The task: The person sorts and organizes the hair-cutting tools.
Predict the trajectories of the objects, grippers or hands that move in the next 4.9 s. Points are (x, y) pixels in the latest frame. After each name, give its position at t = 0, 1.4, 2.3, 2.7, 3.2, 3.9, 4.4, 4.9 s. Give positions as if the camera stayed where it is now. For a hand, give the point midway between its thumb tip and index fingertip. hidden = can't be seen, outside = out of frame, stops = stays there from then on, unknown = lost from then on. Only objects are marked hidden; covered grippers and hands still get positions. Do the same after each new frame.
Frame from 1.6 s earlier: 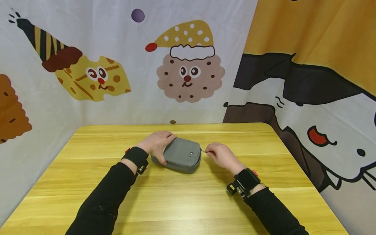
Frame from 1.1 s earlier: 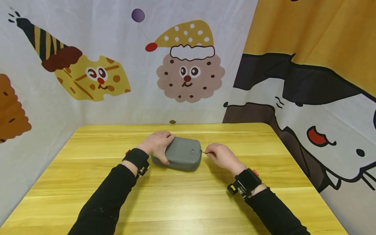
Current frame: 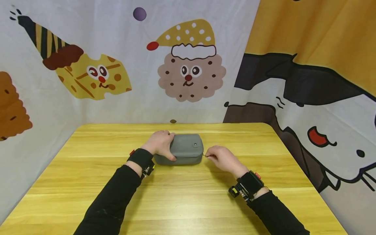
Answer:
right hand: (208, 157) (191, 163) (181, 164) (181, 165) (186, 162) (184, 150) (184, 147) (181, 147)

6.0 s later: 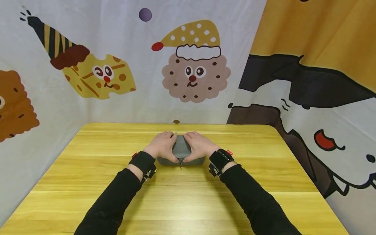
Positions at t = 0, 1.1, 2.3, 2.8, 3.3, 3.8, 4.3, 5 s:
left hand: (179, 147) (172, 147) (172, 158) (175, 161) (175, 162) (175, 160) (173, 158) (172, 156)

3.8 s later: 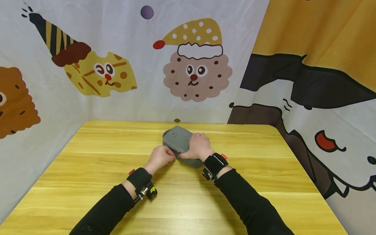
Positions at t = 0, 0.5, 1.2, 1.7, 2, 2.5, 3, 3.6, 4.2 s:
left hand: (176, 159) (174, 157) (173, 155) (172, 156) (171, 155) (168, 153) (162, 150) (156, 148) (156, 148)

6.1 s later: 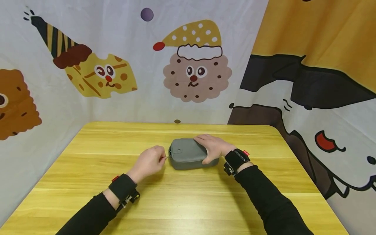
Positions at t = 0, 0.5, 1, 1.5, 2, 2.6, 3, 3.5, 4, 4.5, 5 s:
left hand: (164, 160) (163, 157) (164, 148) (165, 143) (167, 141) (168, 141) (169, 146) (170, 142) (175, 140) (175, 140) (170, 139)

